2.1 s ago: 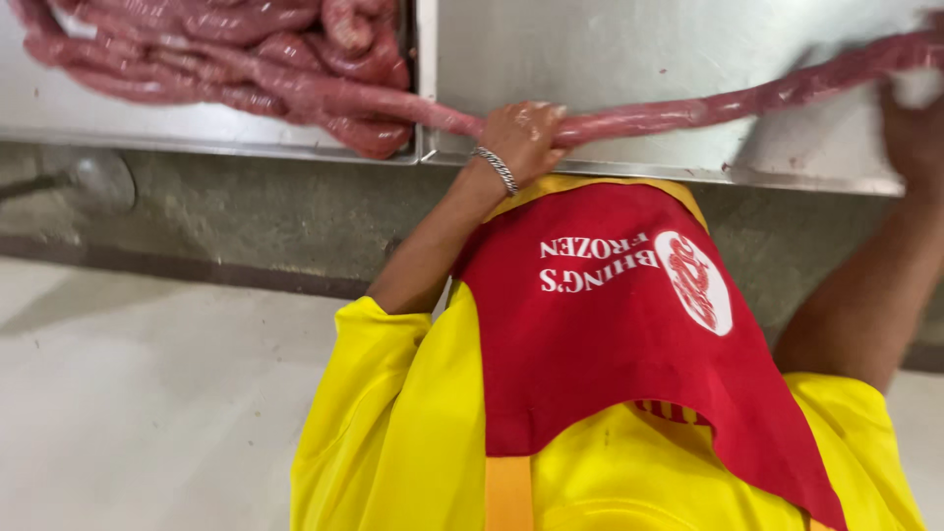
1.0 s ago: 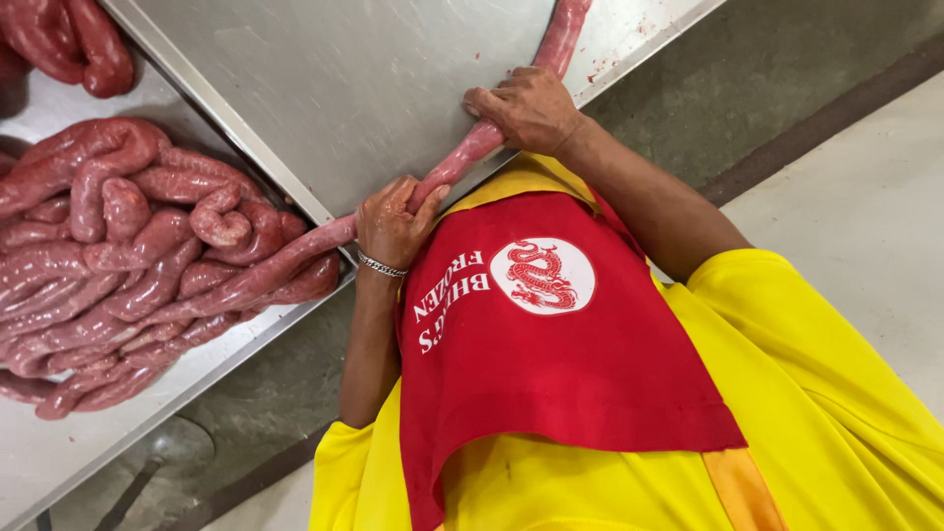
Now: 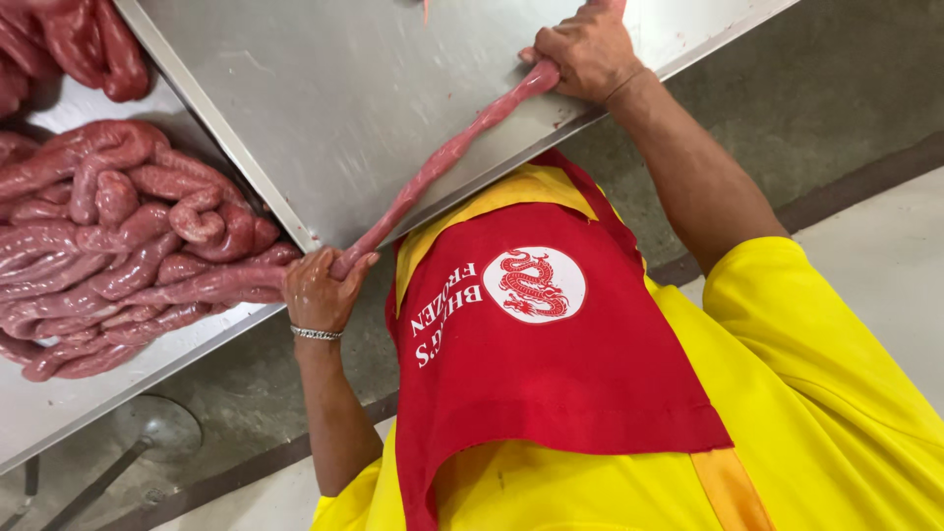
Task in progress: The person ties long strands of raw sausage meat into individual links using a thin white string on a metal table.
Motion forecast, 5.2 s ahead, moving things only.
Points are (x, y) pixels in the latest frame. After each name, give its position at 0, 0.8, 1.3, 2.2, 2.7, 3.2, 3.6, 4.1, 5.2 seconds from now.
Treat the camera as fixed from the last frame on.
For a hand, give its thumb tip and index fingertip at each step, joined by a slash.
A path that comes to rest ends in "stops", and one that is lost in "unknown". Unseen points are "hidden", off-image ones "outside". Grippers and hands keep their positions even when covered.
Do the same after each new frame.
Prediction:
long raw sausage strand: (450, 152) (403, 124) (380, 120) (392, 111) (351, 124) (351, 131) (354, 129) stops
red-handled scissors: hidden outside outside (674, 16) stops
metal safety pin: hidden hidden hidden hidden hidden hidden (568, 85) (511, 69) hidden
left hand: (378, 257)/(345, 264) (383, 219)/(359, 242) (349, 202)/(341, 237) (350, 197)/(335, 215) (476, 124)/(425, 79) (485, 74)/(467, 60) (489, 90)/(470, 73) (476, 93)/(469, 63) (481, 88)/(475, 71)
right hand: (523, 57)/(553, 57) (569, 45)/outside unknown

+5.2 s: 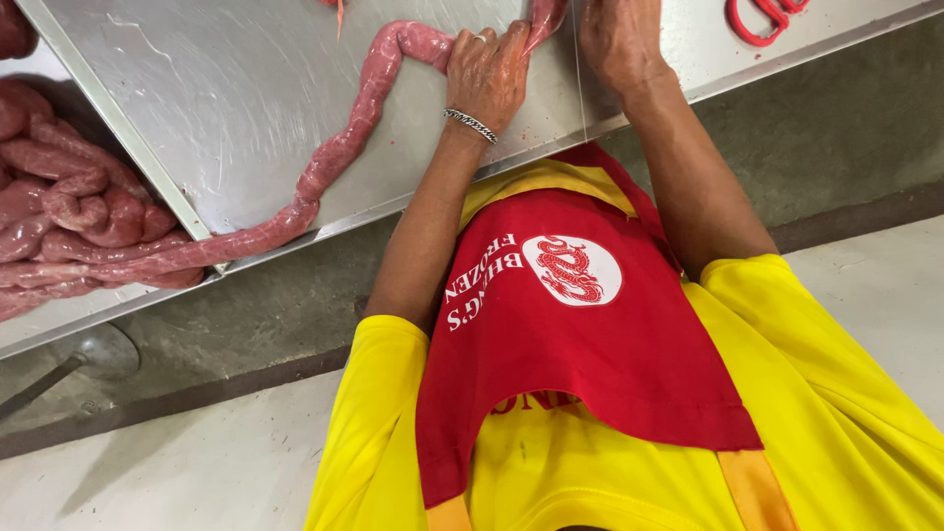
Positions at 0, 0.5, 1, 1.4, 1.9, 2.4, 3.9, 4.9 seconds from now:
long raw sausage strand: (381, 66) (377, 67) (376, 64) (375, 62) (385, 78) (295, 164) (282, 242) (454, 123)
left hand: (526, 52)/(523, 31) (520, 52)/(518, 29) (518, 50)/(516, 25) (481, 19)/(491, 36) (547, 48)/(538, 21) (303, 226)/(281, 215) (169, 286)/(171, 275) (411, 204)/(384, 170)

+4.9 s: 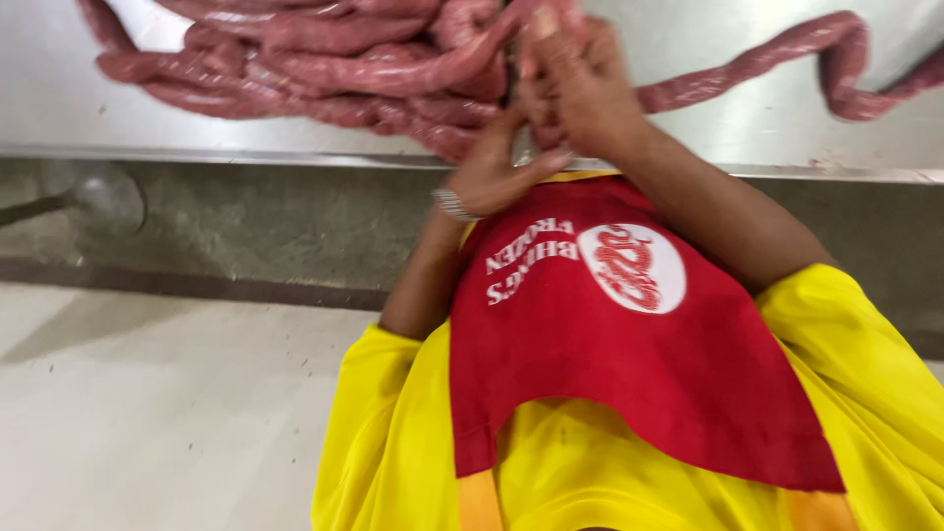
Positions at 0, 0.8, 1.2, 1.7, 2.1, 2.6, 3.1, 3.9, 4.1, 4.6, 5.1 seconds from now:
long raw sausage strand: (671, 93) (607, 112) (611, 101) (628, 94) (524, 113) (532, 104) (528, 100) (559, 116) (624, 95) (588, 102) (616, 87)
left hand: (560, 163)/(546, 121) (426, 95)/(452, 124) (389, 105)/(420, 137) (363, 100)/(397, 134) (301, 91)/(344, 134) (223, 99)/(281, 127) (163, 124)/(222, 144) (277, 125)/(321, 150) (324, 127)/(368, 155) (392, 147)/(425, 170) (391, 131)/(425, 166)
right hand: (538, 32)/(534, 77) (454, 169)/(455, 124) (469, 134)/(476, 112) (494, 108)/(507, 100) (497, 102)/(520, 99) (530, 89)/(552, 92) (551, 85)/(575, 91) (620, 107)/(630, 74) (497, 181)/(493, 74) (450, 137)/(446, 82) (502, 118)/(505, 82)

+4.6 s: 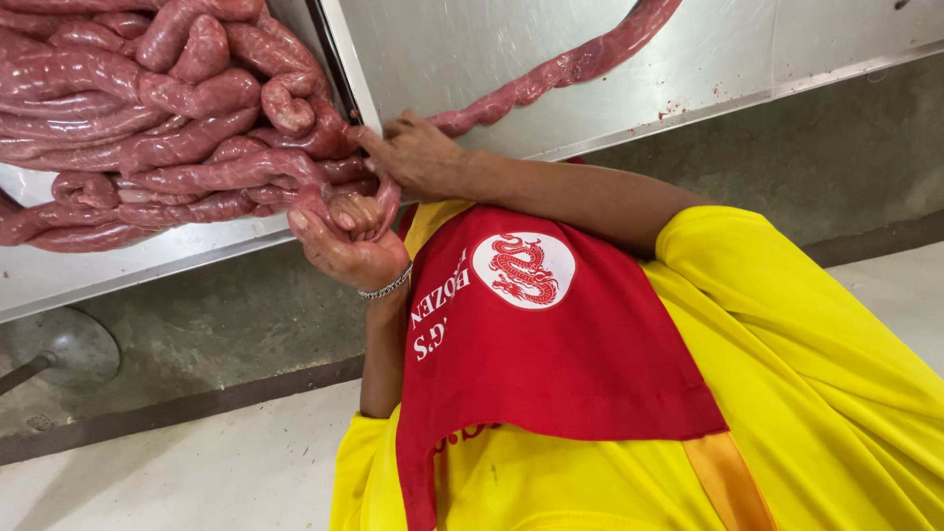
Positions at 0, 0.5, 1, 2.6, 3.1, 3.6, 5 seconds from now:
long raw sausage strand: (472, 115) (496, 93) (449, 130) (351, 107) (319, 129) (325, 119) (327, 118)
metal safety pin: (901, 4) hidden hidden hidden hidden (535, 35) (467, 62)
left hand: (291, 215)/(336, 223) (290, 199)/(338, 218) (246, 203)/(303, 212) (377, 109)/(295, 75) (425, 82)/(393, 74) (457, 112)/(418, 91) (431, 102)/(422, 91)
right hand: (375, 178)/(352, 131) (419, 146)/(411, 113) (461, 110)/(453, 75) outside outside (550, 44)/(552, 31) (472, 62)/(472, 52)

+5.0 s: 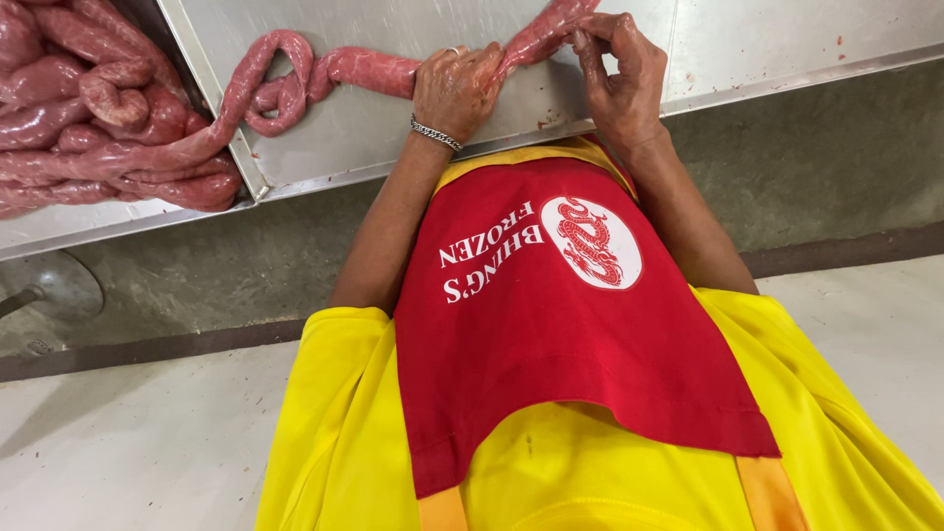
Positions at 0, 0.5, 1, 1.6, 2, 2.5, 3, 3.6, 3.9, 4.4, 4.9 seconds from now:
long raw sausage strand: (386, 74) (388, 70) (394, 77) (398, 83) (475, 64) (453, 87) (435, 93) (350, 66) (346, 96) (345, 126) (319, 125)
thin white string: hidden hidden outside outside outside hidden hidden hidden hidden hidden (611, 119)
metal safety pin: (580, 35) (582, 18) (653, 12) (787, 39) stops
left hand: (505, 72)/(498, 57) (506, 73)/(499, 55) (514, 74)/(497, 59) (513, 86)/(498, 67) (493, 81)/(449, 62) (355, 90)/(331, 96) (307, 76)/(282, 83) (454, 122)/(429, 69) (464, 124)/(427, 117) (488, 138)/(457, 92) (440, 124)/(401, 129)
right hand: (576, 35)/(583, 24) (578, 27)/(589, 22) outside (558, 93)/(570, 41) (500, 79)/(525, 51) (546, 72)/(573, 43) (540, 80)/(574, 58) (468, 121)/(496, 104) (472, 132)/(480, 104) (473, 136)/(499, 110) (597, 64)/(600, 50)

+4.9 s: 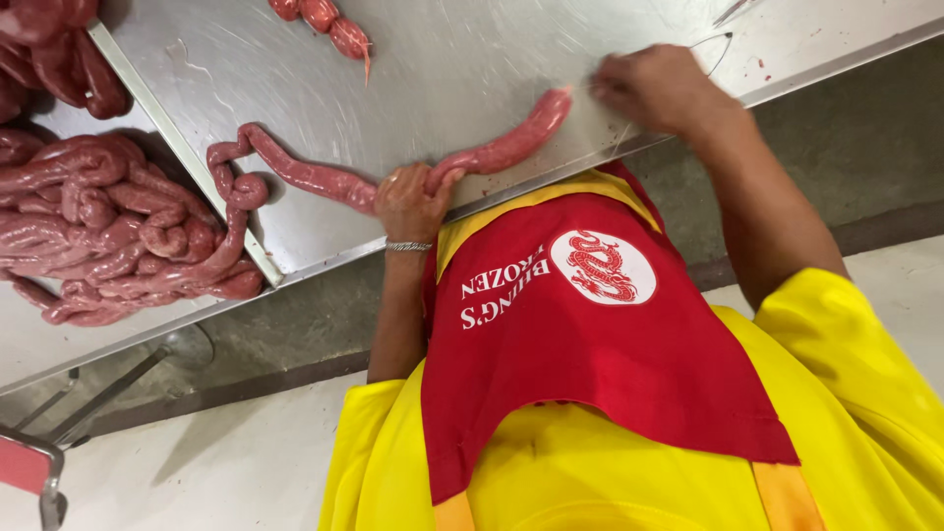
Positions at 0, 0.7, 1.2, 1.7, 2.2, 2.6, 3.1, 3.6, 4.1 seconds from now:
long raw sausage strand: (361, 195) (391, 205) (407, 200) (405, 197) (405, 181) (398, 178) (400, 175) (401, 182) (398, 173)
thin white string: (612, 140) (740, 97) (737, 120) (733, 146) (753, 155) (704, 138) (615, 106) (665, 167) hidden
left hand: (461, 173)/(429, 183) (550, 87)/(559, 87) (574, 92)/(575, 111) (560, 76)/(562, 108) (541, 51)/(578, 87) (553, 83)/(562, 96) (549, 64)/(551, 102) (548, 58)/(555, 86) (552, 82)/(558, 89)
right hand: (592, 92)/(593, 79) (858, 111)/(844, 121) (596, 81)/(565, 40) (797, 195)/(788, 186) (719, 204)/(719, 217) unknown

